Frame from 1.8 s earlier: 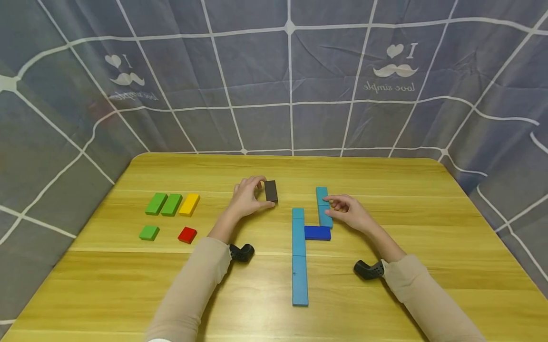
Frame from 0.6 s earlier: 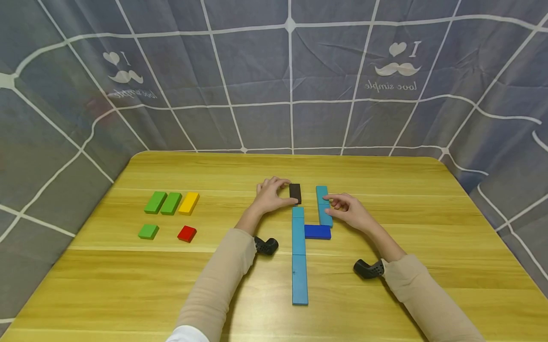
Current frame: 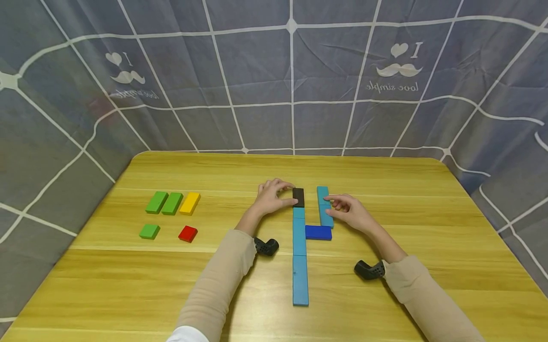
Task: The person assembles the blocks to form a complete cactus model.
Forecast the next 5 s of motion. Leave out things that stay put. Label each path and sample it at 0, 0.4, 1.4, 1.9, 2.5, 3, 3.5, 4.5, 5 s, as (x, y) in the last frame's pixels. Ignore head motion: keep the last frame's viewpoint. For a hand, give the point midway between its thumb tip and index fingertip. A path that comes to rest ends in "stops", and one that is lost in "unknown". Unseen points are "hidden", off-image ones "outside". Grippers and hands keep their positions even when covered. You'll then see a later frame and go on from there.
yellow rectangular block: (190, 203) (190, 203) (190, 203) (190, 203) (190, 203) (192, 203) (195, 202) (243, 184) (269, 180)
left hand: (293, 194) (293, 195) (266, 185) (213, 197) (183, 201) (186, 203) (189, 203) (239, 187) (265, 182)

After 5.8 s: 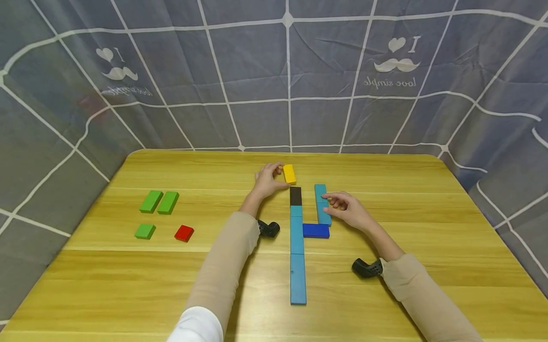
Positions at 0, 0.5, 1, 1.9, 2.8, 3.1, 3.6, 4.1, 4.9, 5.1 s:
left hand: (285, 175) (288, 175) (289, 173) (290, 175) (279, 173) (264, 185) (217, 207) (181, 231) (181, 235) (185, 227)

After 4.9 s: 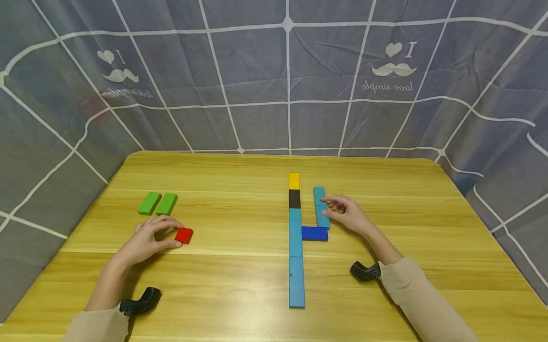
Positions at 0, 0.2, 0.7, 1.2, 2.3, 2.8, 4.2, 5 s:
red square block: (183, 235) (188, 226) (223, 201) (254, 186) (278, 171) (282, 171) (293, 169) (294, 169)
left hand: (179, 236) (184, 228) (219, 203) (250, 187) (275, 173) (279, 171) (292, 172) (292, 172)

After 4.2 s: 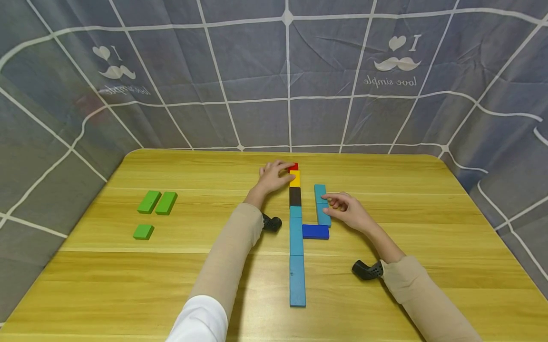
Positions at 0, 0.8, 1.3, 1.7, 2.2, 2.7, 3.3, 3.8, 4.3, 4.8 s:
green rectangular block: (166, 202) (166, 202) (166, 202) (166, 202) (166, 202) (166, 202) (166, 203) (170, 202) (218, 197) (263, 204)
left hand: (293, 169) (293, 169) (282, 164) (250, 164) (194, 184) (168, 200) (161, 206) (163, 204) (210, 200) (255, 206)

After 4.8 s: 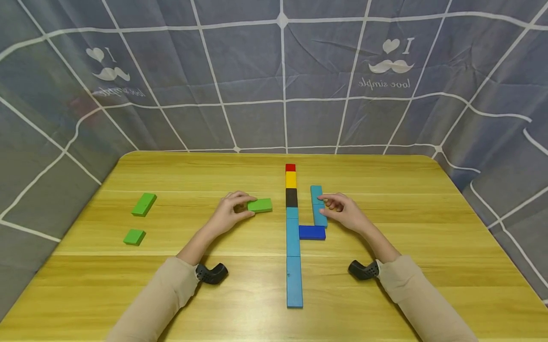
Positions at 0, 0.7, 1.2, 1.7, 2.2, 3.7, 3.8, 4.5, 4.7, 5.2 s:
green rectangular block: (259, 205) (273, 208) stops
green rectangular block: (144, 204) (144, 204) (144, 204) (144, 204) (144, 204) (144, 203) (144, 203) (149, 203) (148, 201) (176, 186)
left hand: (252, 207) (266, 210) (267, 209) (255, 200) (188, 191) (142, 202) (142, 202) (142, 205) (140, 202) (170, 187)

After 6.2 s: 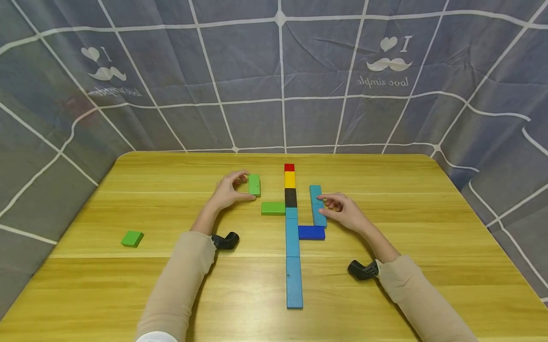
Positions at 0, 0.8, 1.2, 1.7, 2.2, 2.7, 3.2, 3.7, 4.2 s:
green rectangular block: (254, 185) (264, 189) (265, 191) stops
left hand: (249, 185) (259, 188) (258, 186) (259, 189) (258, 190) (255, 186) (222, 186) (178, 206) (130, 229)

